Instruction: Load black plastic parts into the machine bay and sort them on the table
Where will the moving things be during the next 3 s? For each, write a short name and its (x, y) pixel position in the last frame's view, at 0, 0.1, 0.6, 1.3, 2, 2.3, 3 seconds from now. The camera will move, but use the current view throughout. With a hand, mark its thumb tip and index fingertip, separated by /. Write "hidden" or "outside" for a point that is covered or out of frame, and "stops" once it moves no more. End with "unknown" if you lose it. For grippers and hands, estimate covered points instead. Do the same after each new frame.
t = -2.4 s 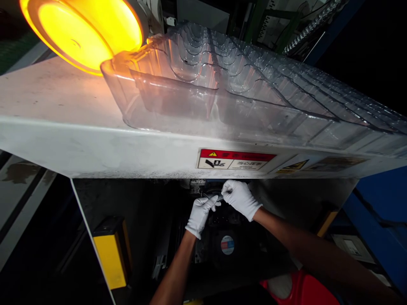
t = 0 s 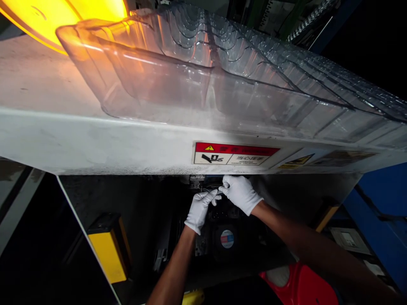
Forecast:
left hand: (216, 190)/(216, 204) (217, 189)/(215, 204) (214, 185)/(217, 199) (215, 189)/(209, 188) (211, 191)/(200, 193) (215, 188)/(202, 192) (214, 188)/(208, 197)
right hand: (221, 188)/(227, 189) (222, 189)/(227, 189) (225, 191)/(225, 189) (218, 190)/(219, 187) (219, 192)/(224, 185) (216, 185)/(226, 187) (218, 189)/(228, 184)

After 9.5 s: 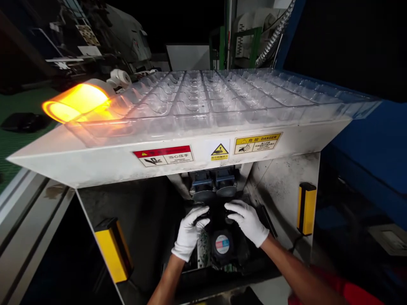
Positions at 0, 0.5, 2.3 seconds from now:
right hand: (232, 214)/(226, 206) (203, 210)/(203, 205) unknown

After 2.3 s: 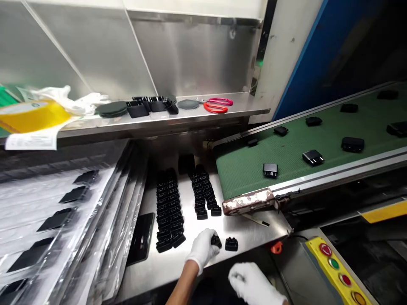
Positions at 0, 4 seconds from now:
orange-handled trimming tool: (277, 247) outside
right hand: (236, 283)/(235, 288) outside

